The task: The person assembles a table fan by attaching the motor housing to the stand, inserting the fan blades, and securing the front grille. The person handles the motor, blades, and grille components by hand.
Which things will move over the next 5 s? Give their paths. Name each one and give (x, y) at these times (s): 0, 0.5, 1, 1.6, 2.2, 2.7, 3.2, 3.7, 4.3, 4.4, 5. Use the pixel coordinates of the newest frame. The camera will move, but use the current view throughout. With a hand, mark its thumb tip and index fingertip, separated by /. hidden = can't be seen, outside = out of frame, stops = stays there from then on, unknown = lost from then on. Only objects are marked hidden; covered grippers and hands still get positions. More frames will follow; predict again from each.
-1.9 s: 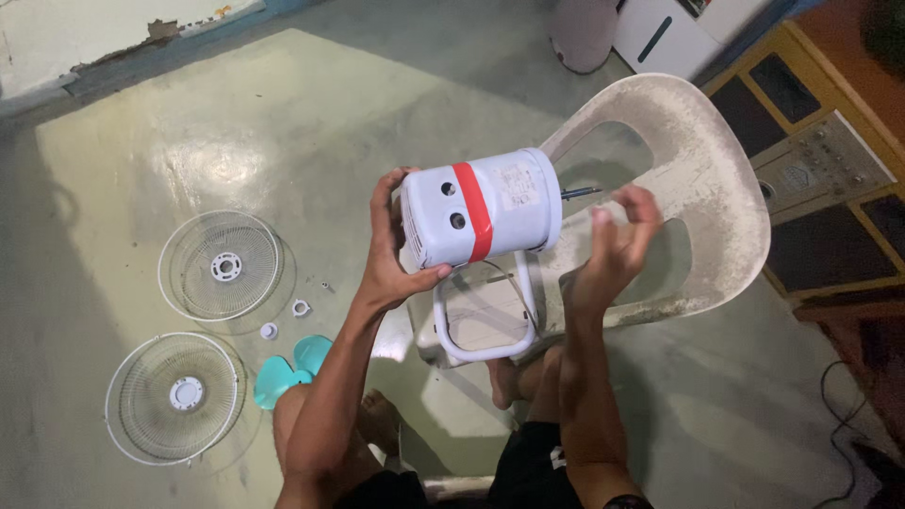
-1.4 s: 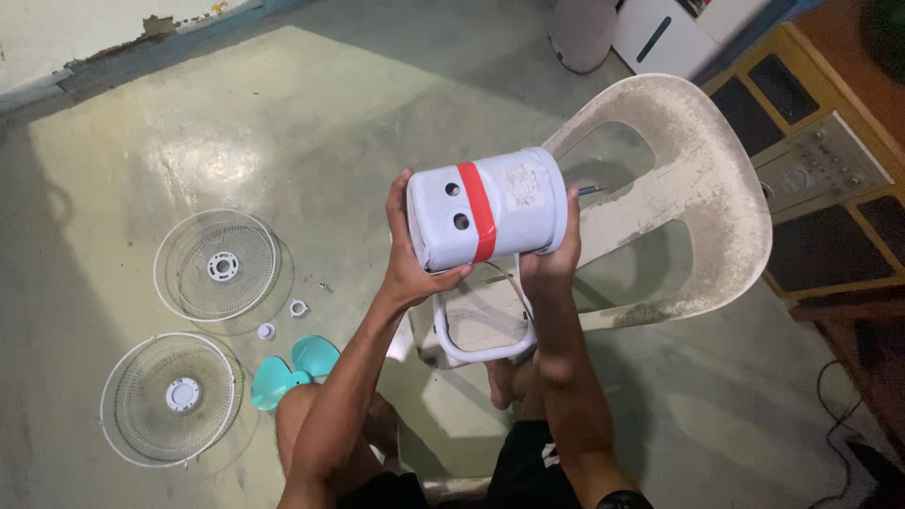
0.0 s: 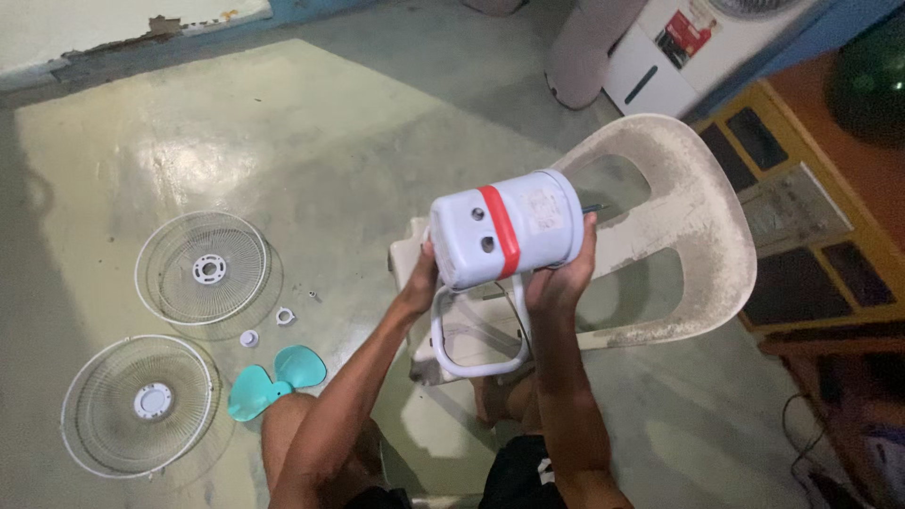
white fan motor with red stripe on its tubular stand: (506, 230) (548, 253) (523, 268) (568, 269) (571, 263) (503, 219) (503, 208) (484, 205) (473, 211) (479, 210) (490, 210)
left hand: (426, 246)/(454, 222) (516, 348)/(485, 257) (539, 358)/(460, 274) (536, 378)/(497, 272) (518, 346)/(502, 261) (416, 225)/(457, 215) (415, 214)/(457, 202) (400, 210)/(445, 195) (402, 245)/(397, 181) (406, 247)/(403, 183) (420, 252)/(409, 183)
right hand: (595, 220)/(565, 197) (598, 204)/(555, 182) (459, 253)/(441, 224) (566, 254)/(528, 219) (605, 232)/(565, 200) (574, 239)/(554, 208) (568, 228)/(549, 197) (563, 213)/(537, 188) (549, 206)/(517, 184) (549, 209)/(524, 185) (562, 210)/(539, 184)

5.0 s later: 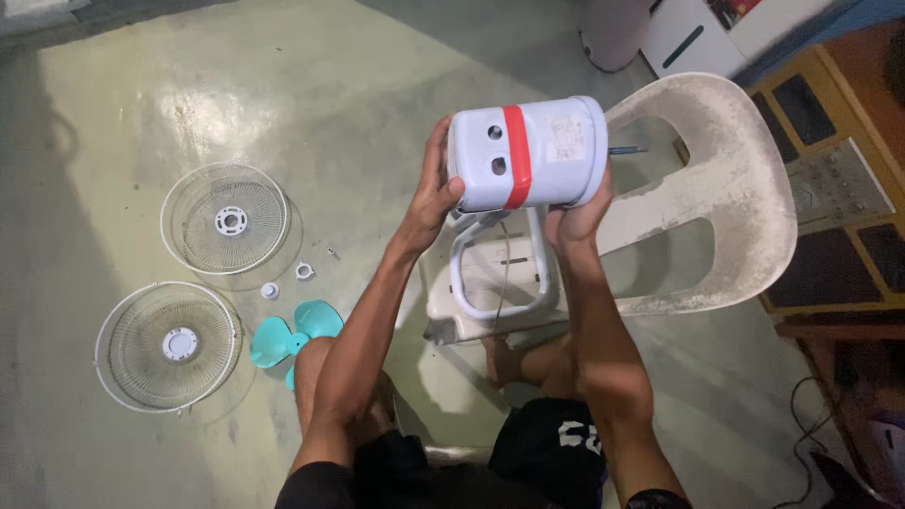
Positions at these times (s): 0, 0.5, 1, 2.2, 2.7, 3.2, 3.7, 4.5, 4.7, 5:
white fan motor with red stripe on its tubular stand: (526, 157) (516, 165) (512, 166) (507, 184) stops
small white oscillation knob: (334, 253) (334, 253) (334, 253) (334, 253) (334, 253) (334, 253) (334, 253) (349, 261) (353, 263) (339, 236)
left hand: (458, 187)/(447, 118) (454, 201)/(440, 115) (482, 211)/(444, 122) (249, 266)/(250, 264) (318, 290)/(321, 285) (333, 254)/(333, 250) (320, 272)/(323, 265) (371, 274)/(369, 271) (363, 259)/(360, 255) (341, 239)/(338, 229)
right hand: (605, 159)/(582, 131) (607, 153)/(569, 128) (599, 153)/(564, 130) (413, 311)/(408, 314) (407, 317)/(407, 318) (406, 322)/(405, 323) (404, 317)/(401, 318) (404, 314)/(402, 316) (404, 311)/(400, 312) (412, 311)/(406, 310)

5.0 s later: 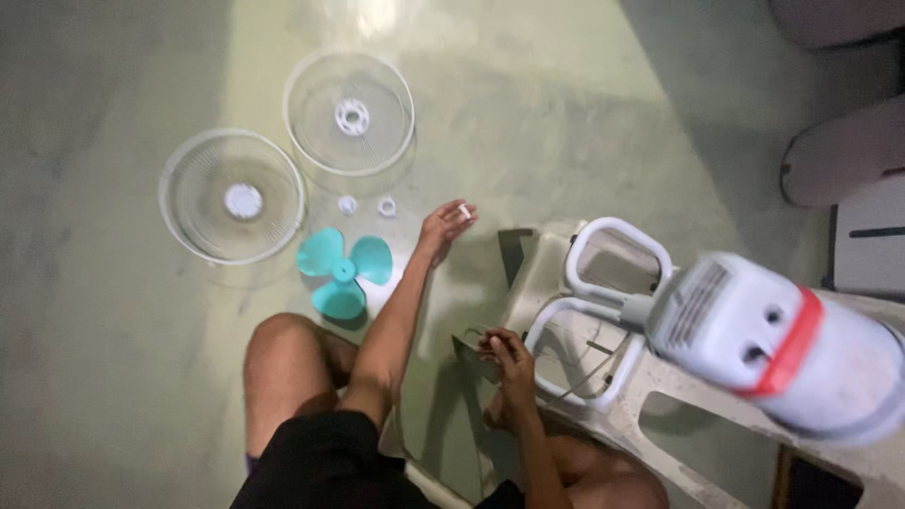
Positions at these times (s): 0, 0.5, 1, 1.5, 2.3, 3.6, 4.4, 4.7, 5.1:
white fan motor with red stripe on its tubular stand: (778, 346) (778, 346) (778, 346) (768, 322) (772, 333) stops
small white oscillation knob: (464, 212) (576, 310) (848, 390) (836, 353) (869, 358) (891, 385) outside outside (899, 385)
left hand: (462, 215)/(463, 200) (555, 297)/(562, 263) (770, 330)/(787, 298) (755, 314)/(762, 283) (789, 312)/(795, 282) (788, 328)/(796, 313) (790, 335)/(820, 340) (784, 327)/(817, 332) (798, 316)/(823, 300)
right hand: (495, 340)/(488, 332) (566, 360)/(558, 345) (885, 469)/(859, 439) (891, 413)/(886, 345) (846, 424)/(877, 332) (842, 428)/(874, 330) (841, 424)/(869, 332) (832, 420)/(860, 331) (847, 427)/(870, 335)

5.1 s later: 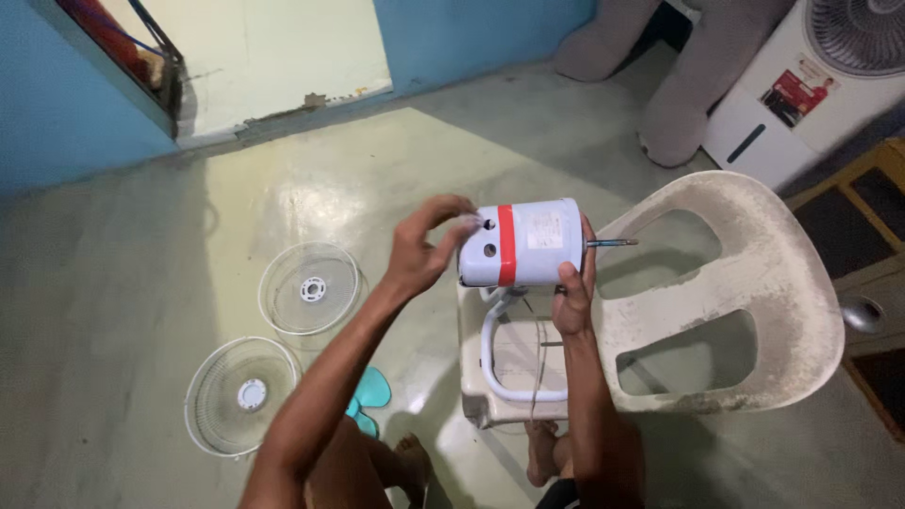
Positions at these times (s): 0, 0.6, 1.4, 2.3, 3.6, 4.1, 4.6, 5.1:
left hand: (467, 223)/(465, 208) (462, 211)/(457, 198) (483, 231)/(481, 217) (465, 229)/(492, 223) (484, 226)/(493, 209) (490, 222)/(495, 206) (495, 221)/(494, 220) (491, 219)/(488, 222)

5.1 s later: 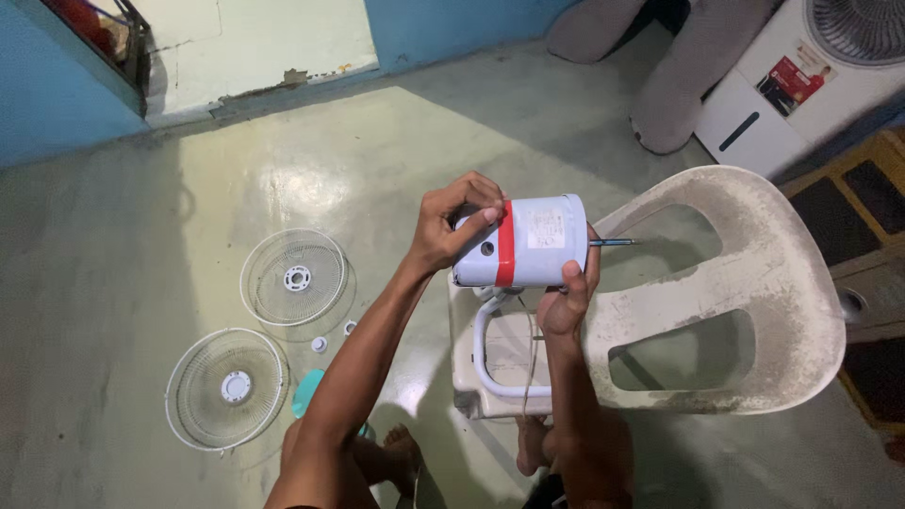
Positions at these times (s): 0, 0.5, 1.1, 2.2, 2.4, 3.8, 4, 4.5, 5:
left hand: (494, 215)/(490, 217) (492, 207)/(499, 201) (487, 204)/(489, 217) (489, 207)/(487, 226) (486, 202)/(493, 225) (483, 210)/(495, 220) (488, 218)/(497, 221) (498, 222)/(503, 220) (488, 225)/(493, 215)
right hand: (574, 268)/(576, 217) (570, 268)/(573, 215) (570, 268)/(576, 216) (574, 263)/(574, 216) (571, 269)/(579, 223) (500, 308)/(506, 208) (501, 310)/(506, 211) (497, 308)/(502, 211) (576, 264)/(615, 200)

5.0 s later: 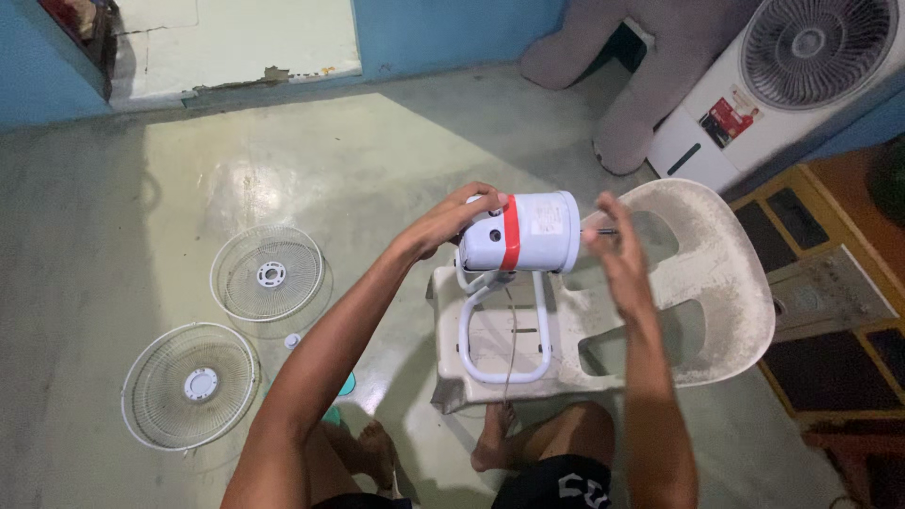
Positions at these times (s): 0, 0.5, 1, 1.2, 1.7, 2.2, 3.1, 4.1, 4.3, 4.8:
white fan motor with red stripe on its tubular stand: (519, 233) (522, 232) (521, 233) (520, 228) (526, 227) (524, 227) (516, 221) (585, 208) (576, 208) (584, 195)
small white oscillation knob: (493, 212) (494, 211) (495, 210) (495, 209) (501, 207) (497, 209) (495, 185) (621, 178) (612, 175) hidden
left hand: (499, 202)/(496, 199) (502, 205)/(500, 210) (498, 205)/(495, 203) (459, 190)/(480, 181) (506, 260)/(493, 192) (484, 279)/(452, 197) (532, 273)/(519, 257) (541, 239)/(553, 237) (535, 238)/(546, 237) (533, 234)/(539, 222)
right hand: (575, 235)/(603, 188) (574, 225)/(633, 226) (581, 226)/(631, 228) (608, 240)/(619, 228) (593, 234)/(566, 220) (599, 248)/(573, 226) (516, 284)/(519, 267) (523, 263)/(535, 257) (522, 264)/(532, 261) (528, 251)/(541, 241)

